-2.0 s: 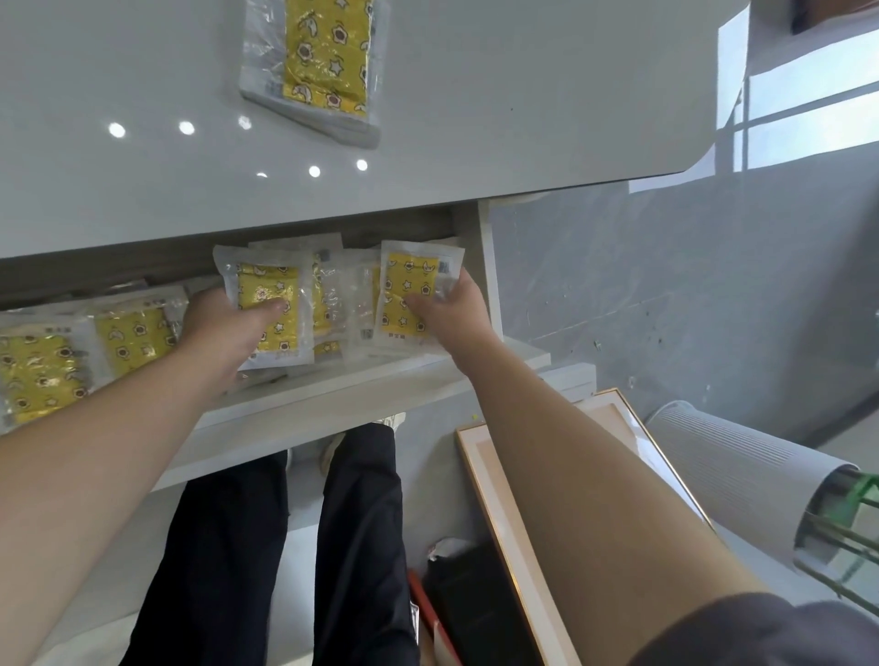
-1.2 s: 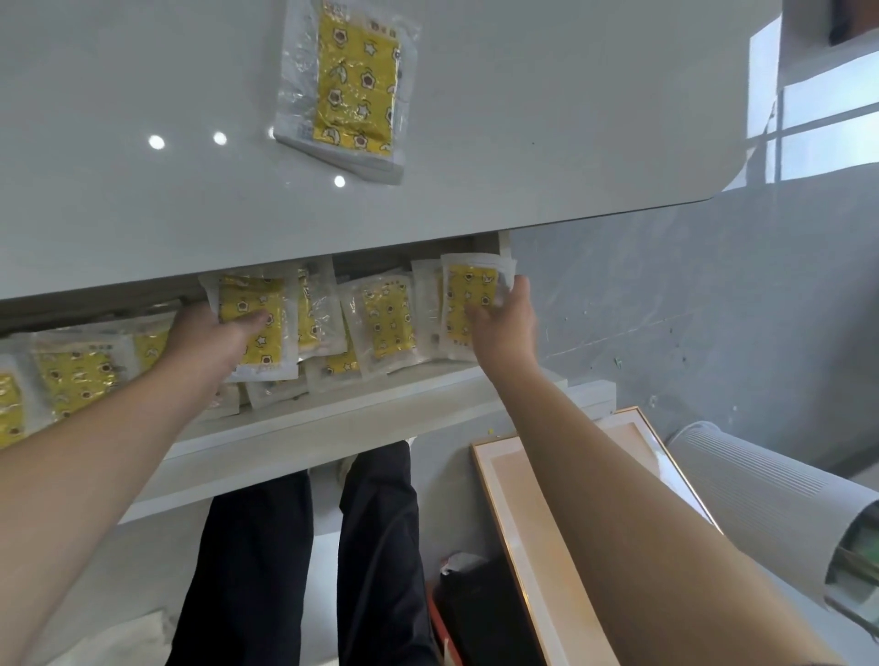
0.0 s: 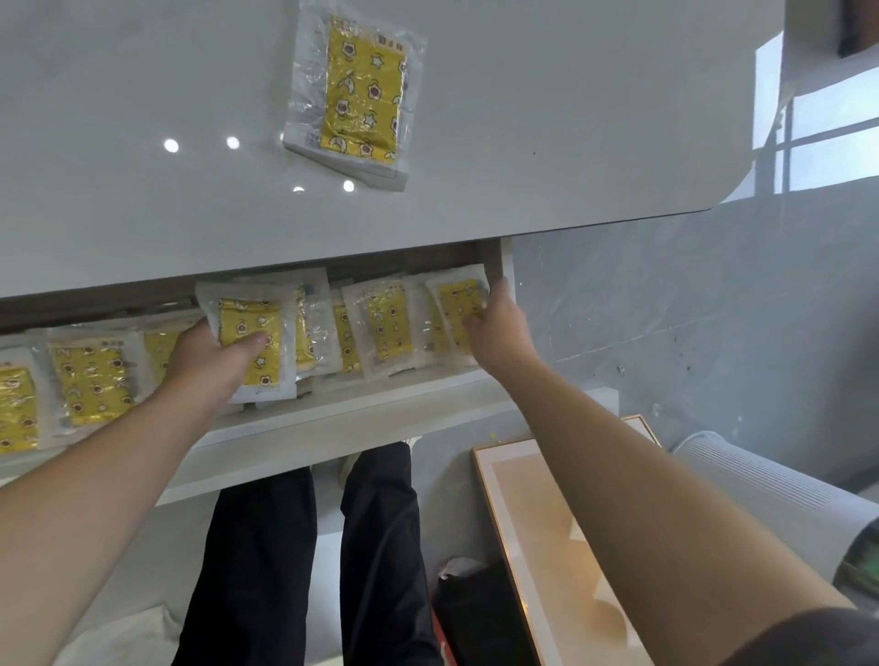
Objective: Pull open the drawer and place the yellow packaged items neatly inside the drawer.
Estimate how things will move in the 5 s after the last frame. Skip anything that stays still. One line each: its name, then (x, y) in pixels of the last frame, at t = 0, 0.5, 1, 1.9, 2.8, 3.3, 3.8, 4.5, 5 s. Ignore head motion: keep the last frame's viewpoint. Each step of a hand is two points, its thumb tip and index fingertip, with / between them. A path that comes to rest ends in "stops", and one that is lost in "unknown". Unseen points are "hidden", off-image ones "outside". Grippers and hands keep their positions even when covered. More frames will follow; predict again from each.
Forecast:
yellow patterned packet: (250, 341) (258, 344) (288, 347) (220, 366) (161, 371) stops
yellow patterned packet: (306, 325) (315, 328) (343, 333) (303, 350) (219, 361) stops
left hand: (266, 328)/(253, 325) (272, 332)/(261, 333) (304, 340)/(281, 342) (206, 344)/(201, 344) (69, 324)/(60, 305) (12, 357)/(7, 318) (38, 374)/(54, 334) (62, 366)/(65, 314) (166, 343)/(155, 305)
right hand: (481, 320)/(483, 296) (416, 322)/(435, 294) (397, 302)/(416, 280) (320, 339)/(338, 348) (207, 323)/(185, 279) (164, 346)/(147, 304) (140, 357)/(106, 311) (183, 337)/(153, 274) (261, 338)/(231, 285)

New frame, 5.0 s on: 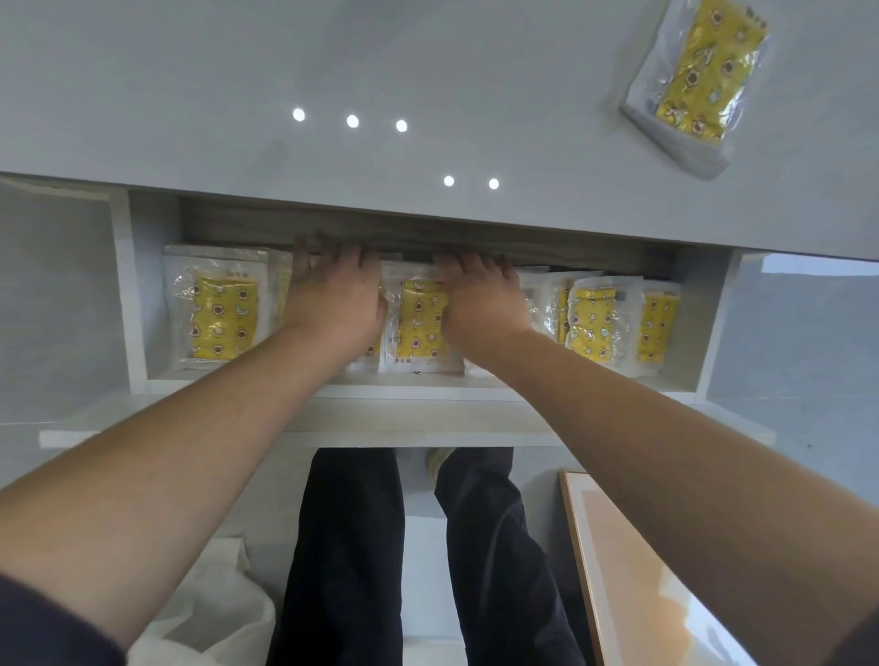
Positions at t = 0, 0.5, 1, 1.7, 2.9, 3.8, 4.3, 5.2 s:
yellow patterned packet: (710, 69) (710, 69) (710, 69) (710, 69) outside (585, 280) (334, 316) (297, 313)
yellow patterned packet: hidden hidden hidden hidden (723, 36) (668, 309) (445, 321) (438, 331)
left hand: (376, 289)/(368, 250) (462, 296)/(461, 262) (532, 291)/(531, 256) (577, 293)/(585, 254) outside (565, 265)/(527, 285) (324, 308)/(306, 293) (330, 291)/(333, 252)
right hand: (459, 304)/(441, 246) (541, 281)/(545, 255) (604, 304)/(592, 250) (645, 313)/(645, 257) (665, 65)/(750, 68) (656, 324)/(666, 314) (460, 328)/(467, 327) (401, 291)/(389, 247)

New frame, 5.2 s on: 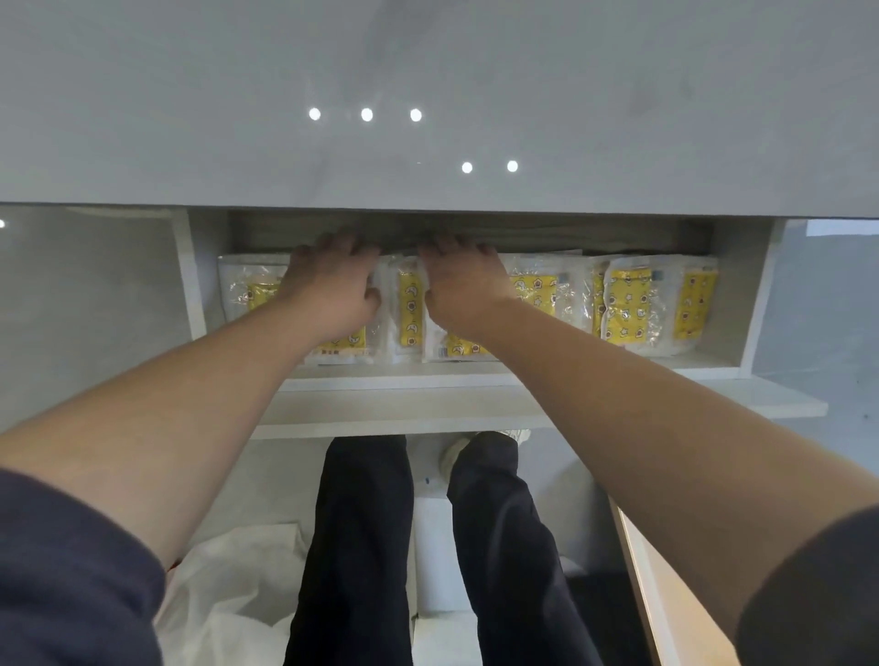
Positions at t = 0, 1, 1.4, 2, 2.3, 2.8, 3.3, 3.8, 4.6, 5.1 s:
left hand: (371, 288)/(371, 251) (441, 294)/(441, 248) (469, 289)/(471, 252) (475, 285)/(473, 249) (475, 289)/(475, 248) (509, 288)/(513, 238) (538, 296)/(528, 249) (592, 291)/(584, 251) (305, 285)/(297, 247) (298, 283)/(291, 256)
right hand: (438, 283)/(424, 242) (532, 277)/(510, 240) (550, 277)/(527, 241) (548, 281)/(522, 245) (552, 283)/(523, 245) (582, 271)/(575, 229) (624, 289)/(610, 243) (656, 286)/(665, 238) (437, 281)/(415, 234) (415, 278)/(405, 247)

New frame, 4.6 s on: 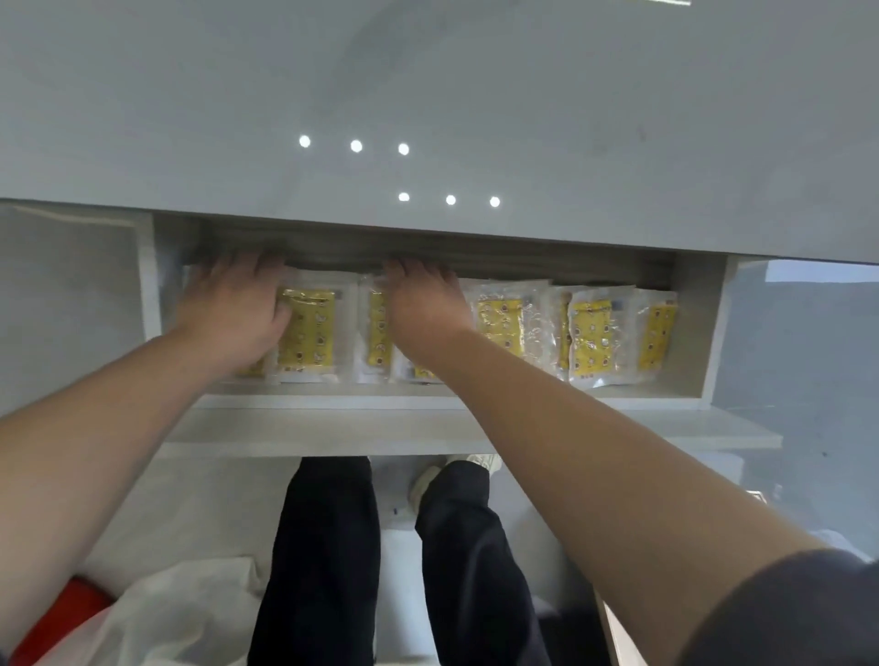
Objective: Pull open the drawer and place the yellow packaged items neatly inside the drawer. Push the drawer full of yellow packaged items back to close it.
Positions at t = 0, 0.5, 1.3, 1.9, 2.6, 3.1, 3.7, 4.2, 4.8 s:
white drawer: (433, 357) (433, 357) (433, 357) (433, 357) (433, 357) (435, 302) (427, 301) (428, 284) (430, 256)
left hand: (275, 300)/(270, 262) (268, 298)/(264, 270) (267, 289)/(272, 252) (310, 335)/(311, 275) (347, 448)/(364, 401) (337, 374)/(345, 334) (346, 363)/(366, 220) (339, 325)/(337, 195) (342, 277)/(346, 160)
right hand: (410, 302)/(391, 254) (389, 298)/(381, 268) (409, 252)/(411, 259) (377, 329)/(392, 277) (448, 437)/(428, 385) (450, 373)/(444, 343) (478, 367)/(465, 240) (483, 332)/(488, 217) (490, 287)/(500, 169)

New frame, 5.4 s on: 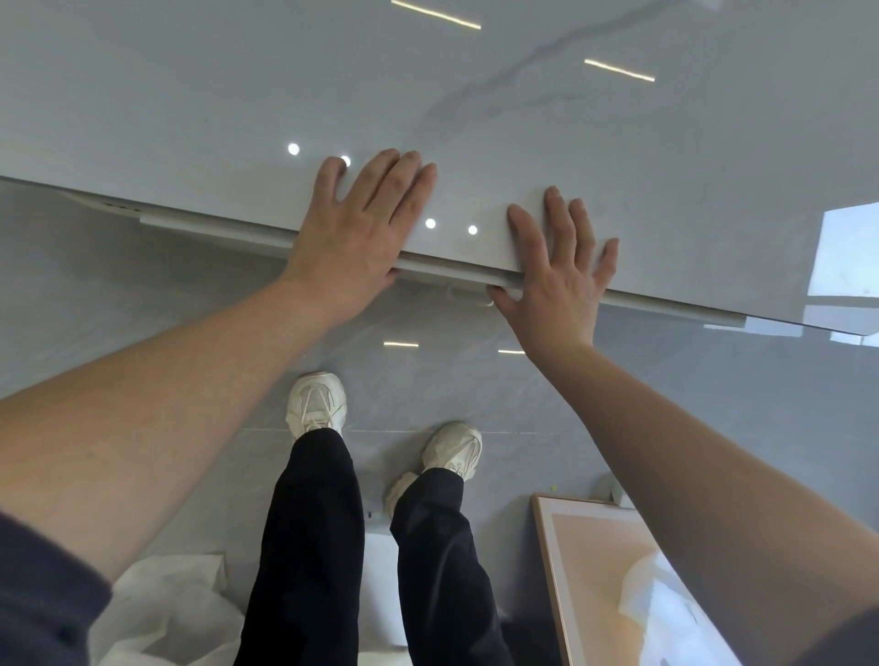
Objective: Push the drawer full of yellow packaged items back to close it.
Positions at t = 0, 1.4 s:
left hand: (386, 267)/(412, 159) (399, 246)/(434, 139)
right hand: (498, 292)/(520, 210) (472, 331)/(471, 245)

